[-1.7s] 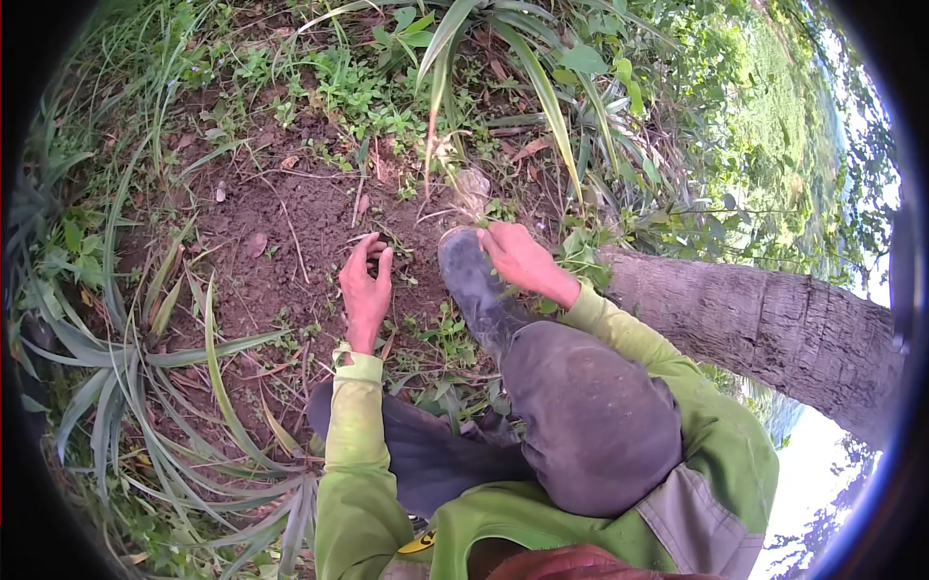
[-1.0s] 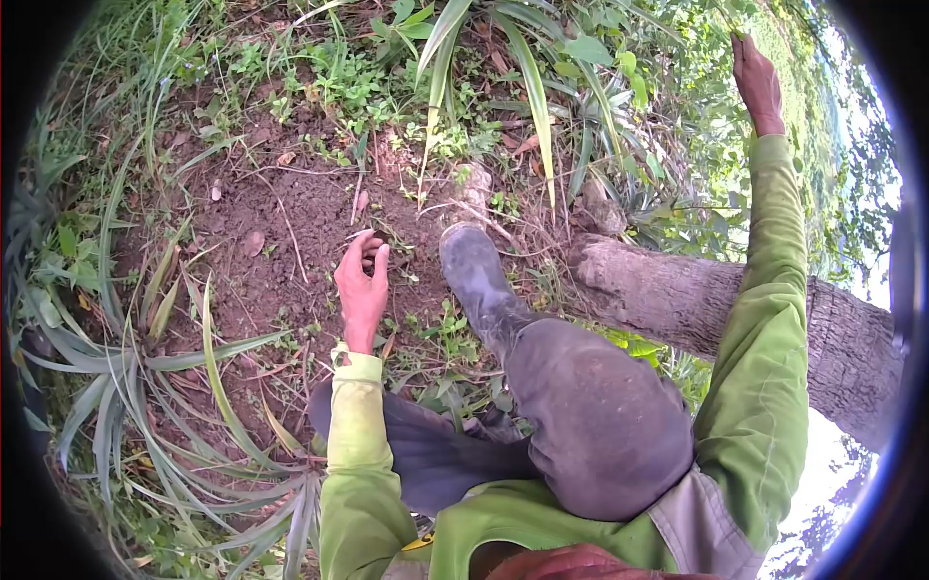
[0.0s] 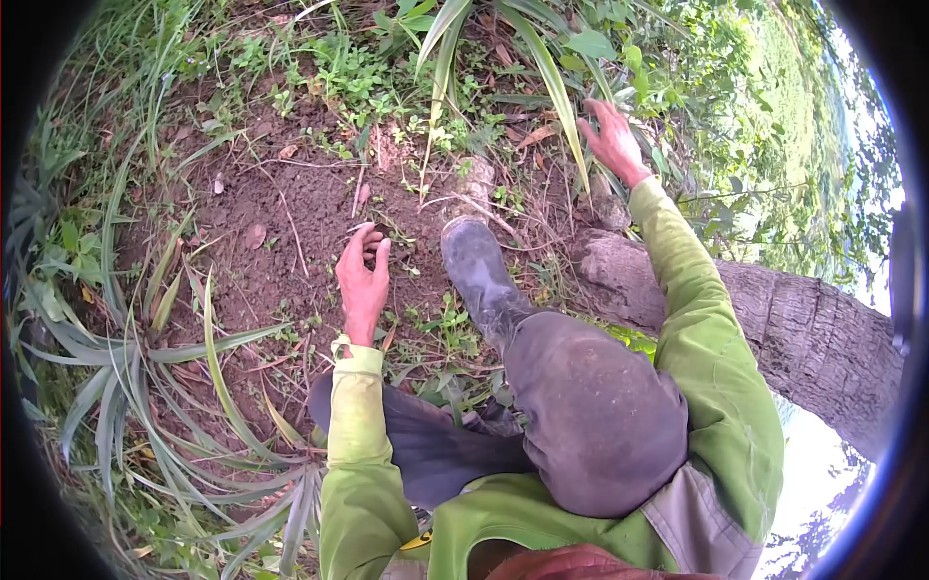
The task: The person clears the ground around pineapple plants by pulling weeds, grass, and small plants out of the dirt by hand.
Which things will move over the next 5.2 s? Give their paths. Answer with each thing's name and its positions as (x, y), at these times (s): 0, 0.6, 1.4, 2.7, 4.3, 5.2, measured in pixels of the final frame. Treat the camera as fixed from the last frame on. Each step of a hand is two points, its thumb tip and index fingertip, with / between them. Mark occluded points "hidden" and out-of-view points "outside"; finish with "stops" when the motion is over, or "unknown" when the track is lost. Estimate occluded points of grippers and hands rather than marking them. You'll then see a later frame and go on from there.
left hand: (385, 242)/(373, 225) (386, 241)/(374, 224) (469, 243)/(460, 163) unknown
right hand: (581, 124)/(587, 105) (500, 194)/(506, 193) (518, 212)/(521, 214) (493, 202)/(500, 198) (497, 125)/(502, 108) unknown

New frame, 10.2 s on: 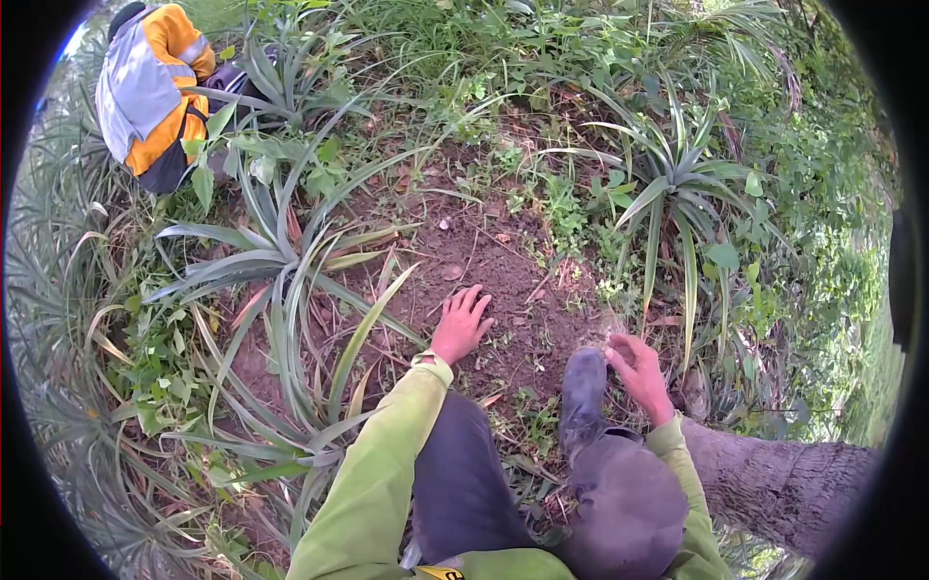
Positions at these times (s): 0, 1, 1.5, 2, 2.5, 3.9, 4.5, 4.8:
left hand: (492, 321)/(487, 296) (491, 321)/(483, 296) (487, 323)/(486, 301) (421, 358)/(428, 358) (381, 436)/(402, 435) (360, 443)/(386, 438) (396, 470)/(423, 464) (426, 460)/(456, 454)
right hand: (610, 352)/(616, 338) (609, 356)/(603, 356) (682, 273)/(662, 270) (708, 264)/(677, 262) (700, 268)/(669, 268) (764, 240)/(730, 232) (761, 237)/(732, 229) (783, 234)/(753, 223)

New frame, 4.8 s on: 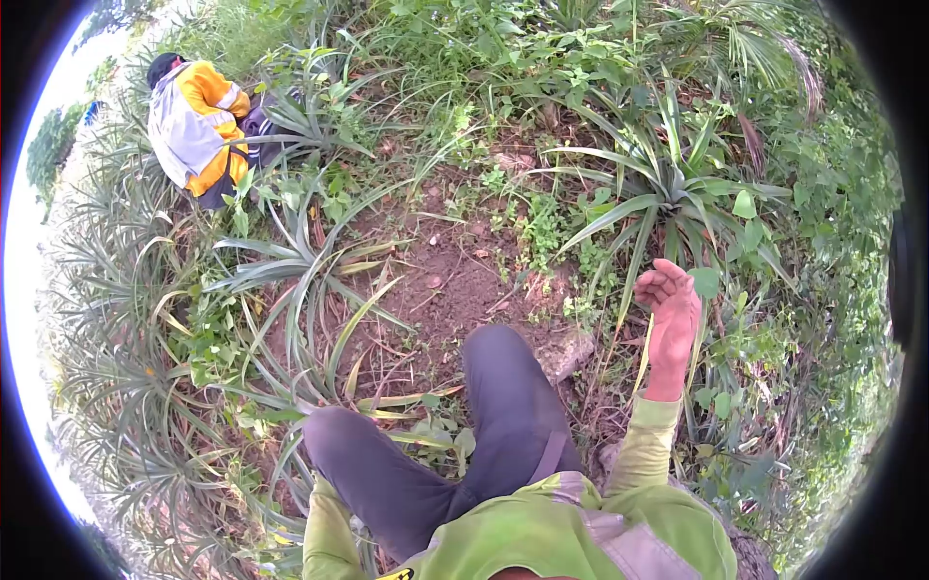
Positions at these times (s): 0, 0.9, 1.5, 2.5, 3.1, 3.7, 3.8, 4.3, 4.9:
weed sprig with round leaves: (443, 428) (530, 323) (497, 341) hidden hidden hidden hidden hidden hidden
left hand: (357, 414)/(382, 416) (554, 332)/(561, 307) (518, 344)/(523, 331) (493, 369)/(494, 354) (596, 319)/(597, 277) (604, 317)/(596, 313) (606, 322)/(601, 320) (606, 321)/(614, 303) (615, 286)/(612, 284)
right hand: (691, 279)/(659, 263) (641, 282)/(620, 266) (650, 277)/(630, 267) (649, 280)/(640, 272) (648, 290)/(643, 284) (660, 297)/(652, 290) stops

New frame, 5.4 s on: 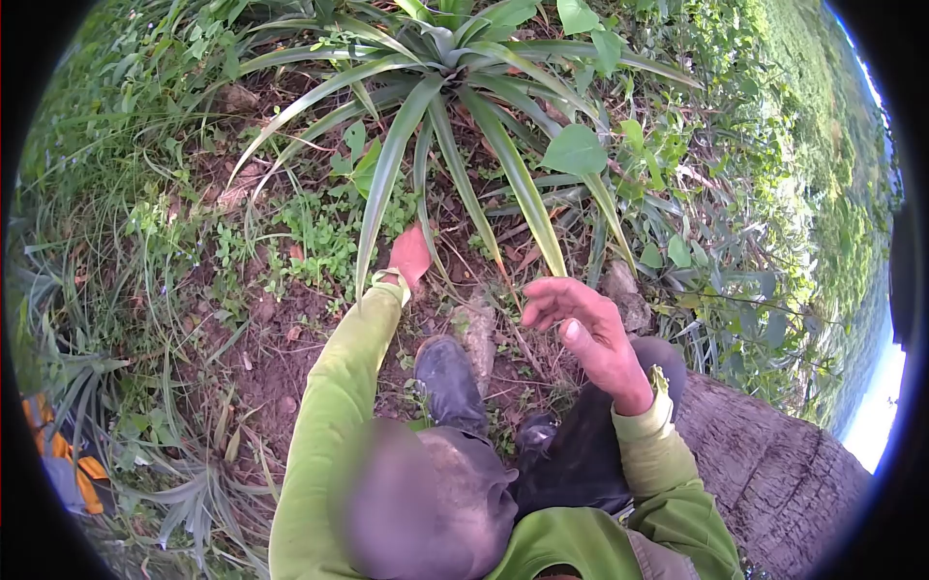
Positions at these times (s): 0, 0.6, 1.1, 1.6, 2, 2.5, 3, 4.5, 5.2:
broad-leaved weed seedling: (356, 159) (356, 159) (356, 159) (356, 159) (356, 159) (356, 159) (332, 162) (447, 244) (408, 236)
clump of small-leaved weeds: (327, 254) (327, 254) (327, 254) (327, 254) (327, 254) (327, 254) (327, 254) (314, 249) (351, 269)
left hand: (431, 239)/(431, 229) (414, 222)/(409, 211) (455, 274)/(451, 269) (502, 306)/(501, 285) (471, 349)/(468, 309) (437, 318)/(427, 294) (421, 321)/(412, 297) (348, 261)/(328, 240) (367, 276)/(365, 276)
right hand: (555, 329)/(532, 291) (540, 330)/(522, 295) (527, 322)/(507, 294) (400, 283)/(417, 247) (378, 225)/(386, 213) (360, 200)/(380, 180) (322, 187)/(326, 184) (483, 264)/(497, 252) (420, 345)/(421, 295)

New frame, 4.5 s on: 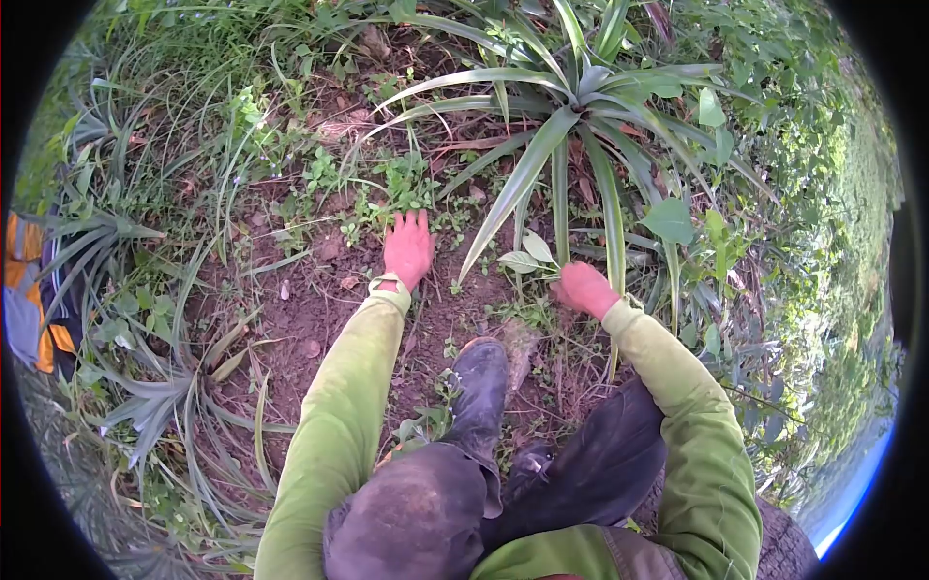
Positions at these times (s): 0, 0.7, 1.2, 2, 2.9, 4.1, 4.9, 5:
broad-leaved weed seedling: (531, 258) (535, 233) stops
clump of small-leaved weeds: (411, 212) (439, 245) hidden hidden hidden hidden hidden hidden
left hand: (432, 237)/(420, 210) (445, 258)/(442, 258) (465, 276)/(450, 263) (576, 337)/(581, 314) (438, 265)/(432, 257) (416, 217)/(411, 204) (398, 225)/(386, 215) (395, 227)/(382, 222)
right hand: (555, 288)/(568, 282) (504, 335)/(517, 291) (519, 335)/(531, 292) (526, 325)/(538, 282) (523, 341)/(533, 293) (526, 335)/(537, 290) unknown

